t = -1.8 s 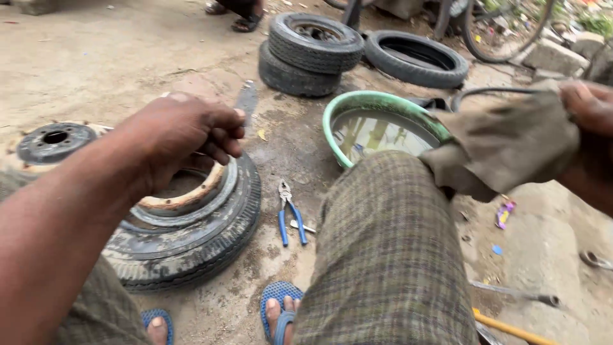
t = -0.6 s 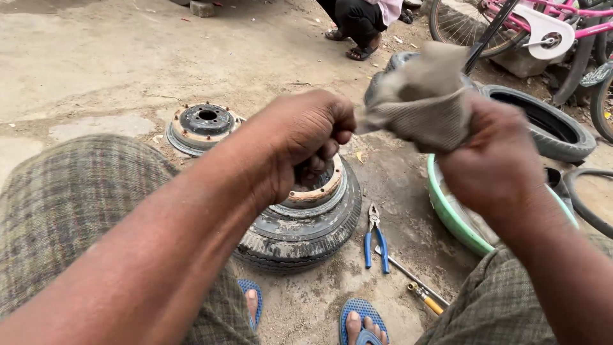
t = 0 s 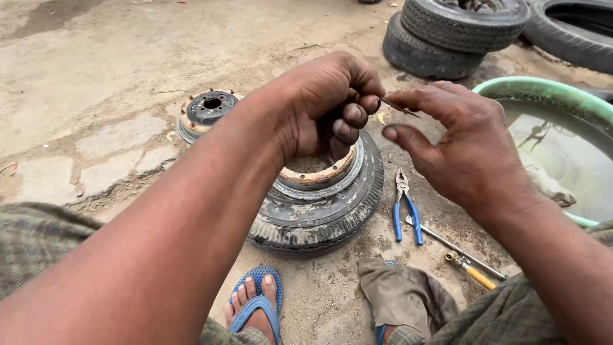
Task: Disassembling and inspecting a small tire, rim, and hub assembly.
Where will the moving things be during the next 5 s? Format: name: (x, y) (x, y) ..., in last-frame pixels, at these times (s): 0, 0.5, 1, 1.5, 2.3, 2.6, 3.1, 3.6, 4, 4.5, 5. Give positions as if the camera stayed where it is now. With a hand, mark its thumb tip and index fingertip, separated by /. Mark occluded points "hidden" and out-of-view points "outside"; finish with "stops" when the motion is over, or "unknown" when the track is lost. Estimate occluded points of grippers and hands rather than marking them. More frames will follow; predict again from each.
flat metal scraper blade: (397, 106) (392, 95) (417, 118) (447, 159) (386, 153) (408, 157) (412, 159) (414, 157) (409, 155) (409, 161) (425, 142)
rusty open rim ring: (316, 163) (317, 140) (328, 138) (386, 197) (392, 193) (391, 189) (392, 190) (394, 192) stops
left hand: (376, 94)/(360, 102) (292, 137)/(258, 117) (305, 147)/(294, 136) (381, 180)/(337, 150) (385, 179)/(355, 149) (381, 177)/(352, 150) (381, 177)/(355, 151) (386, 180)/(357, 153) stops
right hand: (390, 137)/(396, 104) (398, 105)/(400, 105) (421, 130)/(414, 125) (453, 172)/(457, 153) (405, 152)/(399, 148) (418, 159)/(418, 153) (420, 162)/(422, 156) (424, 159)/(425, 153) (411, 152)/(414, 148) (418, 153)/(417, 148) (425, 141)/(421, 139)

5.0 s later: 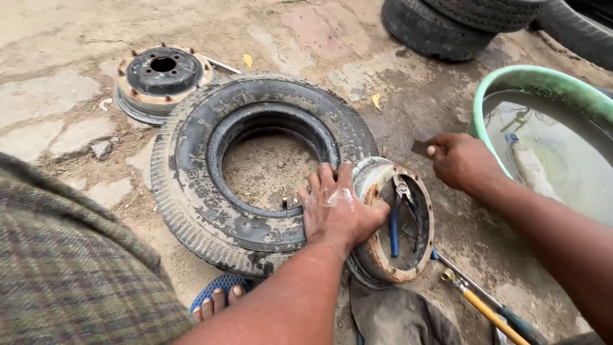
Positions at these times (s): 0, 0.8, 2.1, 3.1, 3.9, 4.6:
flat metal scraper blade: (422, 149) (422, 171) (401, 217) (399, 166) (404, 162) (411, 155)
rusty open rim ring: (393, 222) (391, 216) (394, 243) (381, 219) (383, 219) (386, 213)
left hand: (375, 208)/(338, 165) (380, 211)/(344, 168) (352, 214)/(339, 210) (342, 177)/(341, 161) stops
right hand: (423, 148)/(417, 144) (438, 182)/(425, 173) (407, 231)/(399, 237) (418, 166)/(419, 157) (410, 165)/(409, 154) (418, 162)/(410, 155)

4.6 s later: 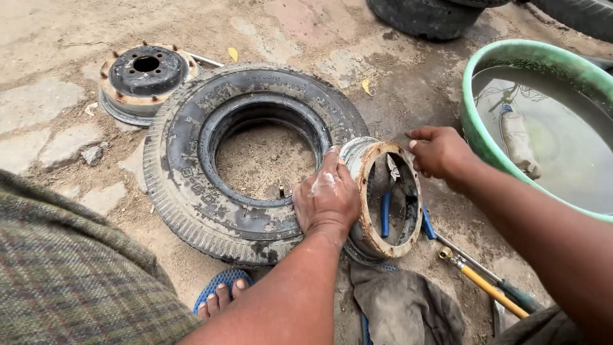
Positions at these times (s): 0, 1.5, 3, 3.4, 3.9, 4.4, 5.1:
flat metal scraper blade: (405, 142) (403, 144) (398, 152) (376, 159) (390, 192) (401, 185) (393, 152)
right hand: (411, 149)/(404, 143) (415, 157)/(414, 158) (401, 143)/(402, 160) (388, 155)/(388, 172) (397, 188)/(392, 202) (427, 178)/(422, 175) (399, 148)/(406, 136)

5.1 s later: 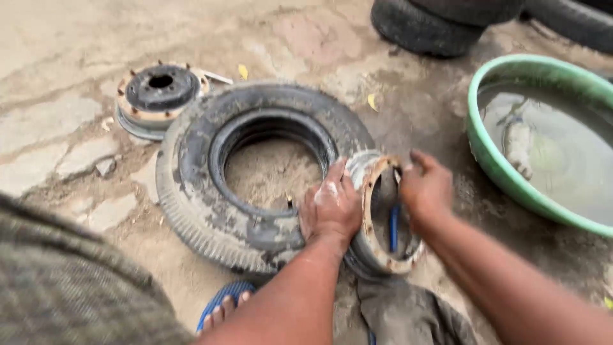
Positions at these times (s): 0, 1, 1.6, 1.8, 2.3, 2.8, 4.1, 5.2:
flat metal scraper blade: (405, 165) (413, 161) (412, 160) (406, 156) (405, 155) (398, 150) (395, 162) (422, 163)
rusty open rim ring: (385, 215) (397, 218) (398, 220) (398, 215) (397, 218) (397, 211) (393, 215) (399, 220)
right hand: (412, 162)/(418, 150) (410, 165)/(413, 152) (417, 166)/(412, 152) (407, 160)/(404, 148) (411, 158)/(406, 147) (410, 153)/(401, 150) (406, 169)/(408, 149) (423, 166)/(422, 152)

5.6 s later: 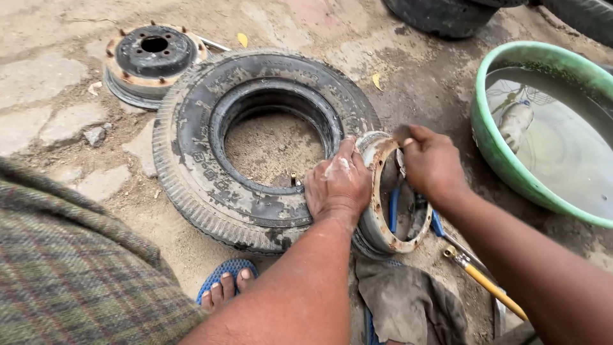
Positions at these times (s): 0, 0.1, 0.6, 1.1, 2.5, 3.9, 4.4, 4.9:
flat metal scraper blade: (402, 135) (395, 130) (408, 189) (415, 153) (400, 134) (408, 125) (391, 133) (392, 130)
left hand: (353, 153)/(351, 141) (353, 153)/(348, 141) (365, 150)/(360, 138) (350, 153)/(340, 144) (355, 154)/(348, 154) stops
right hand: (410, 141)/(408, 128) (407, 140)/(405, 128) (415, 195)/(406, 195) (414, 154)/(410, 144) (401, 130)/(404, 123) (418, 126)/(411, 119) (400, 129)/(398, 120) (398, 135)/(397, 121)

